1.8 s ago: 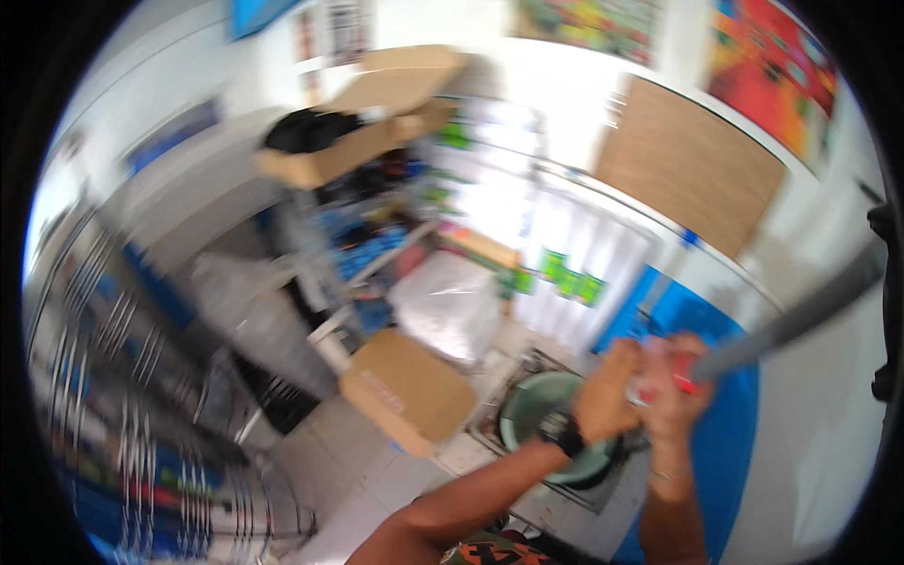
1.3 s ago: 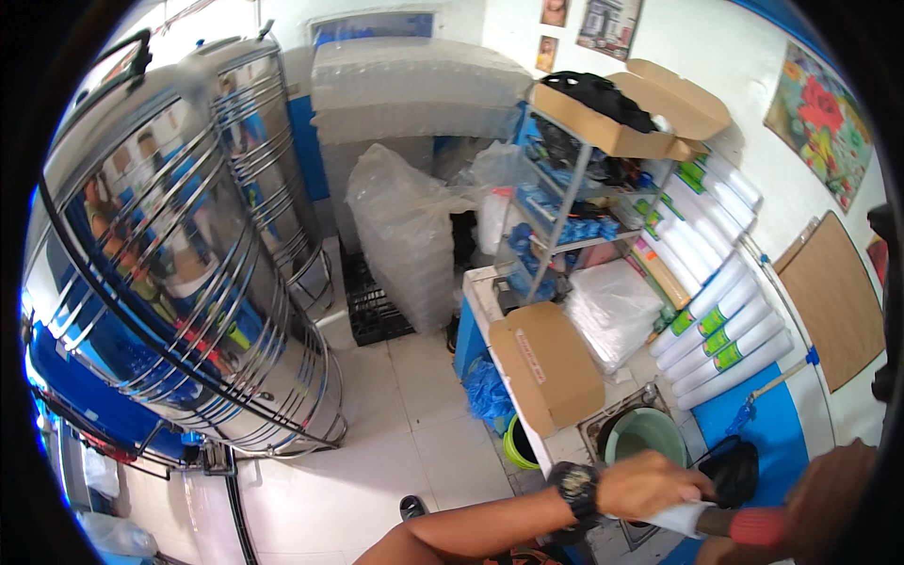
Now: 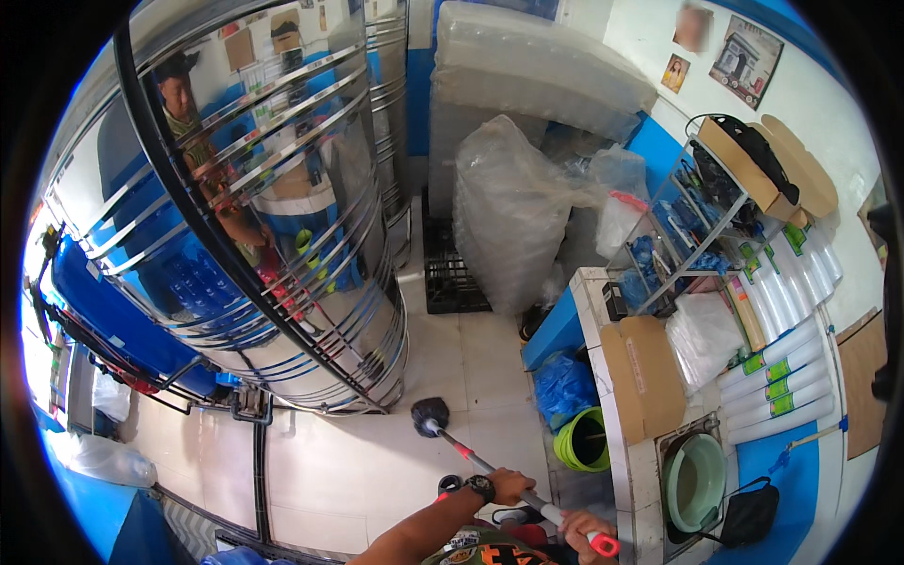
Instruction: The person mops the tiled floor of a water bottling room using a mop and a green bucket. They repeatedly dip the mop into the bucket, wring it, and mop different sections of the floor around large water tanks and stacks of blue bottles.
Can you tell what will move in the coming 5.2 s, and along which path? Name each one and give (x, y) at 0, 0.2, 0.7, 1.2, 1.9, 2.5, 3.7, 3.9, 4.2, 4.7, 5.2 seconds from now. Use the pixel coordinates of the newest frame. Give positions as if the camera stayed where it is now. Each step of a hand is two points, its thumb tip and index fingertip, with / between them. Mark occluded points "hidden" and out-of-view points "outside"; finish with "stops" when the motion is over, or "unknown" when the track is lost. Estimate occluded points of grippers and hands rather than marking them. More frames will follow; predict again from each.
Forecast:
grey mop with red trim: (483, 466) (462, 434) (489, 453) (496, 447) (460, 384) (484, 460) (506, 456) (492, 443) (480, 377) (524, 449) (510, 377)
left hand: (519, 497)/(523, 491) (488, 463)/(491, 457) (528, 487)/(533, 479) (524, 475)/(536, 462) (474, 441)/(466, 408) (518, 514)/(532, 504) (527, 502)/(541, 494) (511, 493)/(518, 488) (499, 423)/(495, 403) (556, 510)/(561, 501) (505, 428)/(511, 403)
right hand: (560, 536)/(571, 539) (523, 503)/(530, 506) (573, 525)/(577, 529) (578, 499)/(578, 503) (471, 445)/(480, 435) (548, 561)/(551, 560) (570, 548)/(575, 544) (545, 544)/(548, 538) (500, 452)/(505, 447) (568, 541)/(578, 544) (520, 443)/(524, 445)

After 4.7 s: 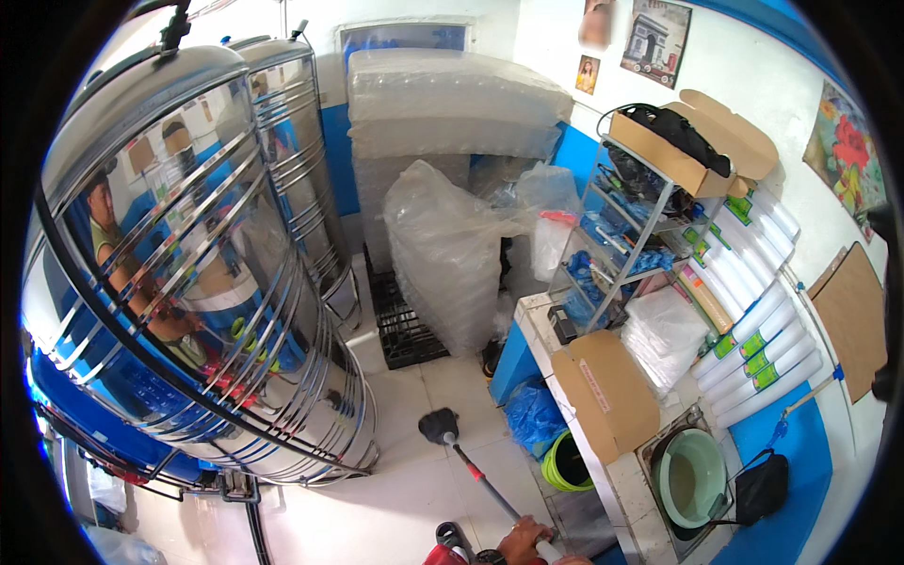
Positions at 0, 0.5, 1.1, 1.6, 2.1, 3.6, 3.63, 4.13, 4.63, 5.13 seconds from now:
grey mop with red trim: (493, 493) (468, 425) (519, 501) (490, 416) (529, 494) (529, 520) (528, 519) (514, 516) (543, 549) outside
left hand: (546, 542)/(548, 532) (478, 472)/(479, 447) (545, 558)/(556, 547) (497, 463)/(498, 441) (551, 555)/(561, 540) (563, 553)/(558, 547) (567, 552)/(558, 547) (545, 540)/(530, 542) outside outside
right hand: outside (486, 489)/(491, 490) outside (504, 477)/(507, 477) outside outside outside outside outside unknown

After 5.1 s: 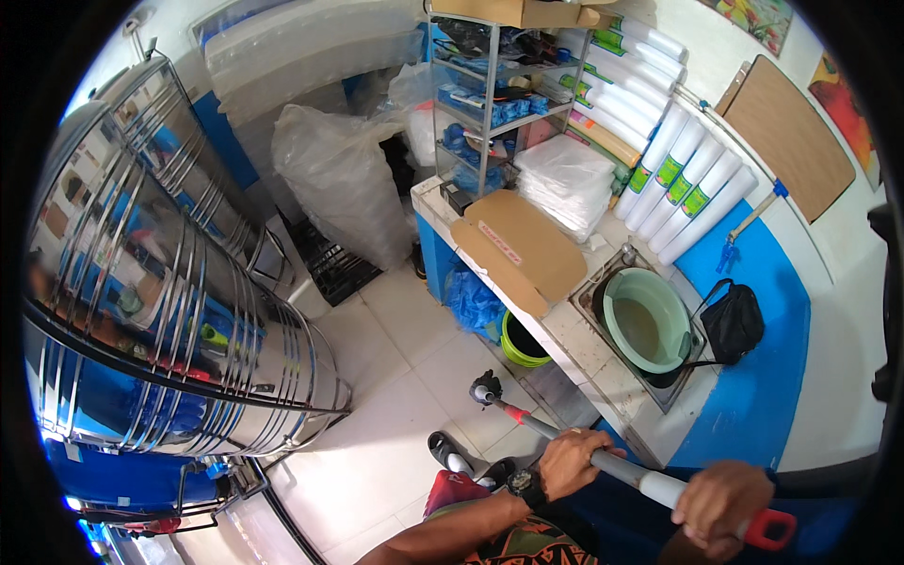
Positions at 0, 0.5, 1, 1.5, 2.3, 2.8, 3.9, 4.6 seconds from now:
grey mop with red trim: (538, 427) (498, 428) (516, 447) (449, 427) (439, 454) (471, 524) (378, 470) outside
left hand: (615, 456)/(605, 449) (540, 448)/(529, 445) (562, 470)/(551, 463) (479, 452)/(475, 449) (455, 510)/(470, 505) (462, 551)/(472, 552) (383, 484)/(391, 481) outside
right hand: (692, 561)/(714, 537) (549, 498)/(571, 492) (571, 515)/(590, 519) (487, 513)/(504, 514) outside outside (360, 552)/(362, 556) outside

